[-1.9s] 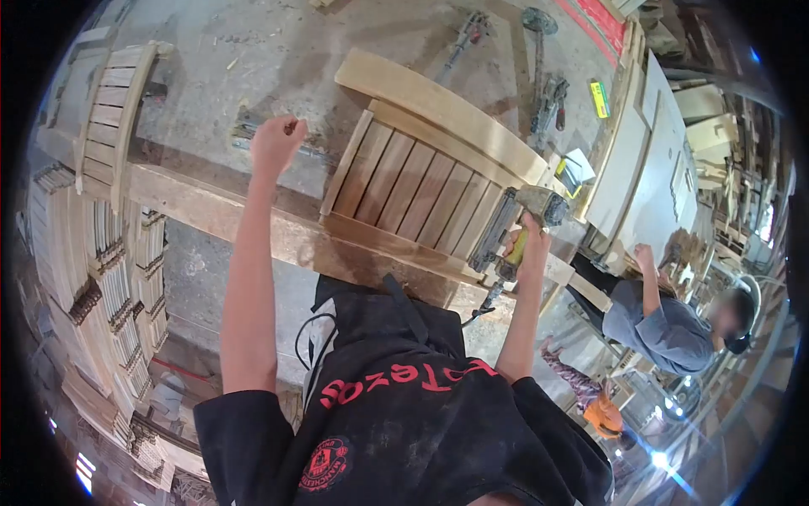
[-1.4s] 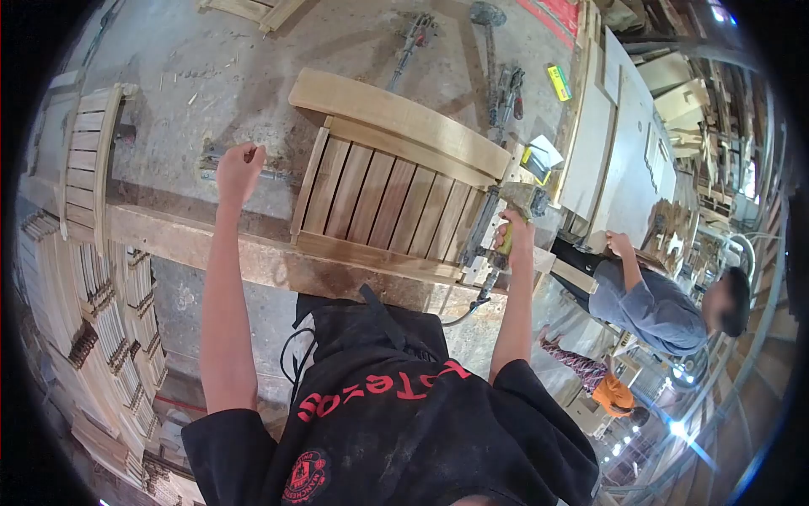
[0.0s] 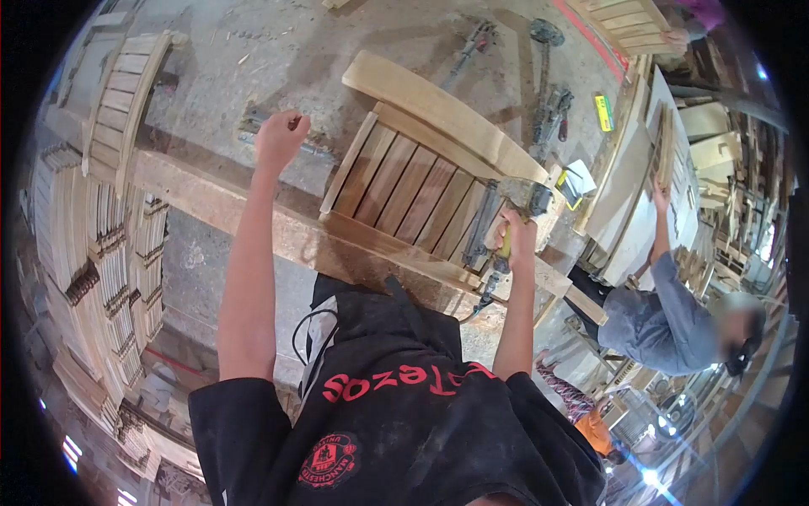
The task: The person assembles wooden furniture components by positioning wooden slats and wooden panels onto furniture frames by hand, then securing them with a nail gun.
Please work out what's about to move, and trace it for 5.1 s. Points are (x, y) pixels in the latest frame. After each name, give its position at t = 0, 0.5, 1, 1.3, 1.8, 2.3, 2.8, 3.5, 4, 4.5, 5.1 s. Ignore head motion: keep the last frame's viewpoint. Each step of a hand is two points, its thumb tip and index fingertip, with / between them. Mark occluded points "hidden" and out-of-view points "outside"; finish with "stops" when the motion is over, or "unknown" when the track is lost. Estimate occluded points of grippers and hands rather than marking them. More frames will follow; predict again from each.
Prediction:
pneumatic nail gun: (508, 215) (462, 168) (446, 162) (444, 162) (455, 168) (445, 160) (409, 143) (346, 256) (370, 269) (395, 275) (453, 300)
metal toggle clamp: (286, 138) (276, 139) (273, 141) (270, 141) (269, 142) (267, 141) (266, 144) (269, 145) (275, 142) (279, 142) (287, 140)
right hand: (506, 210)/(504, 216) (456, 168)/(462, 172) (441, 164)/(446, 168) (436, 164)/(445, 171) (448, 168)/(456, 173) (435, 161)/(441, 170) (401, 144)/(407, 153) (354, 276)/(360, 247) (379, 292)/(386, 261) (402, 297)/(410, 269) (459, 322)/(463, 291)

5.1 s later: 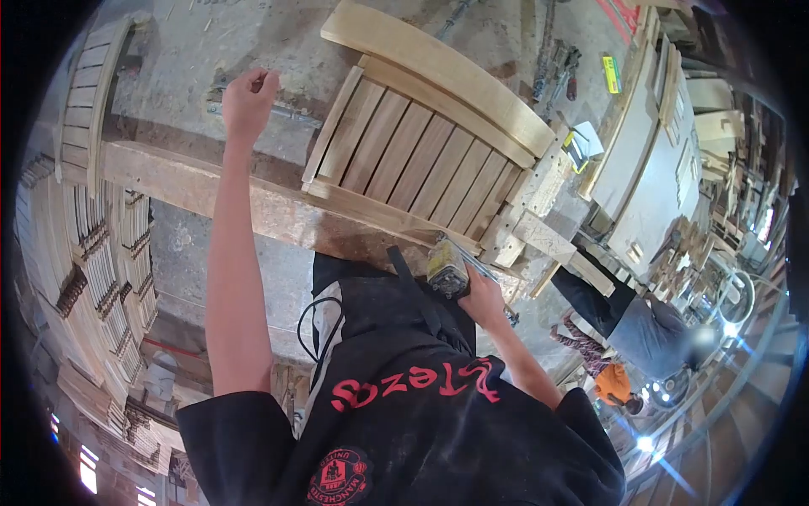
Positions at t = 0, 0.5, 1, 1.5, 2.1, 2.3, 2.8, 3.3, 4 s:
pneumatic nail gun: (454, 272) (452, 270) (484, 285) (487, 281) (507, 288) (513, 290) (523, 287) (540, 262) (542, 262)
metal toggle clamp: (258, 105) (258, 106) (263, 102) (265, 103) (263, 99) (262, 99) (259, 104) (260, 104) (216, 92)
left hand: (275, 73)/(271, 81) (272, 72)/(270, 83) (273, 71)/(272, 83) (272, 71)/(273, 82) (274, 73)/(275, 84) (280, 79)/(272, 84) (276, 84)/(267, 93) (268, 84)/(260, 91) (437, 13)/(435, 43)
right hand: (461, 296)/(465, 262) (461, 294)/(467, 260) (486, 300)/(495, 277) (488, 298)/(496, 275) (494, 300)/(499, 294) (504, 295)/(505, 296) (521, 292)/(522, 294) (547, 261)/(546, 258) (578, 128)/(565, 124)

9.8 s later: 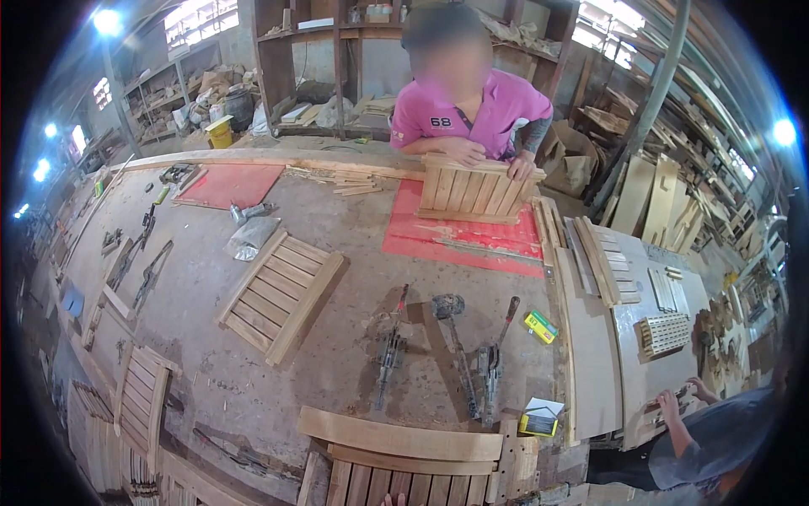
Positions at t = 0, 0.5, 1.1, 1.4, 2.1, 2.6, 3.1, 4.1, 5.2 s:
left hand: outside outside outside outside outside outside outside outside (342, 496)/(317, 487)

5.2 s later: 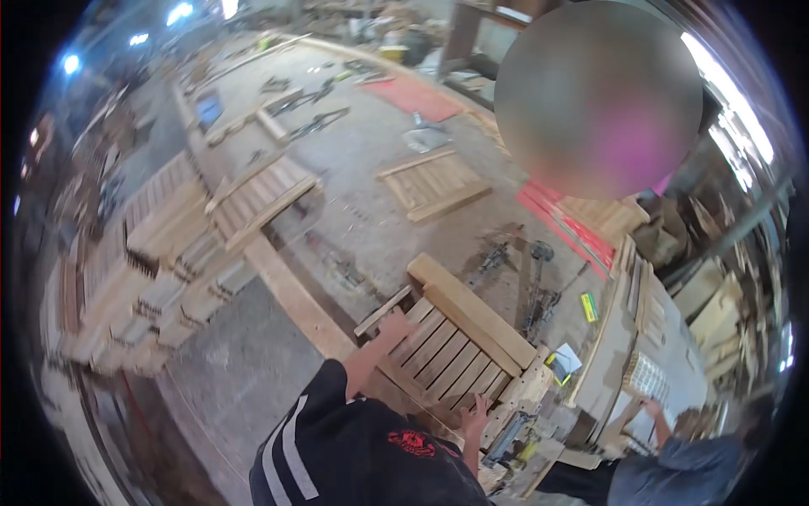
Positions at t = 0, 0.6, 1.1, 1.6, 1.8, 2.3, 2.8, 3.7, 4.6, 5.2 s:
slatted wooden panel: (445, 361) (423, 325) (270, 219) (258, 199) (261, 202) (263, 200) (232, 234) (98, 309) (50, 307) (46, 316)
left hand: (416, 324)/(396, 312) (379, 262)/(375, 274) (219, 223)/(216, 237) (218, 221)/(212, 231) (222, 217)/(219, 230) (222, 215)/(222, 229) (181, 253)/(185, 269) (81, 357)/(91, 369) (44, 333)/(53, 341) (45, 342)/(49, 354)
right hand: (461, 408)/(477, 394) (473, 369)/(471, 370) (300, 187)/(313, 191) (286, 161)/(297, 155) (285, 175)/(297, 172) (282, 172)/(297, 168) (252, 196)/(270, 201) (97, 254)/(106, 250) (44, 268)/(50, 265) (46, 266)/(52, 263)

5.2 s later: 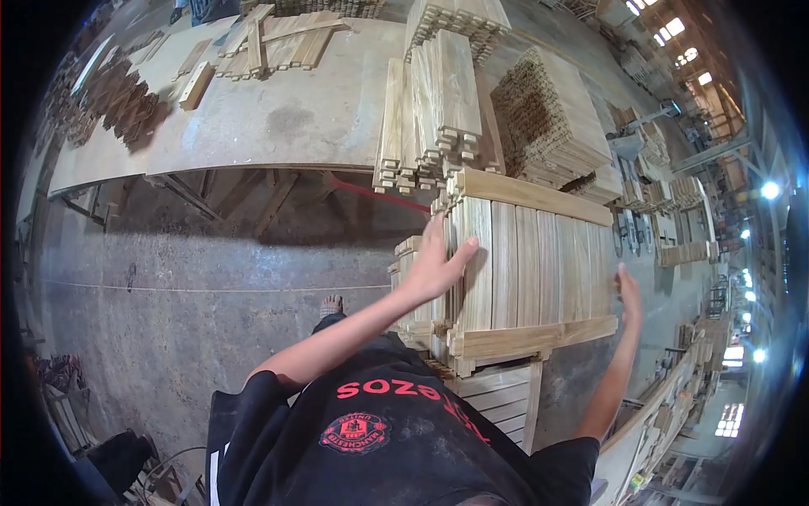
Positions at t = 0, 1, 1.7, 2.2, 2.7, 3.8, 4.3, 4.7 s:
slatted wooden panel: (531, 268) (542, 264) (534, 268) (550, 276) (543, 272) (539, 272) stops
right hand: (622, 266)/(615, 271) (611, 251)/(590, 264) (613, 243)/(591, 255) (596, 357)/(588, 343) (618, 346)/(604, 330) (548, 364)/(546, 343) (582, 358)/(577, 335) (606, 342)/(597, 338)

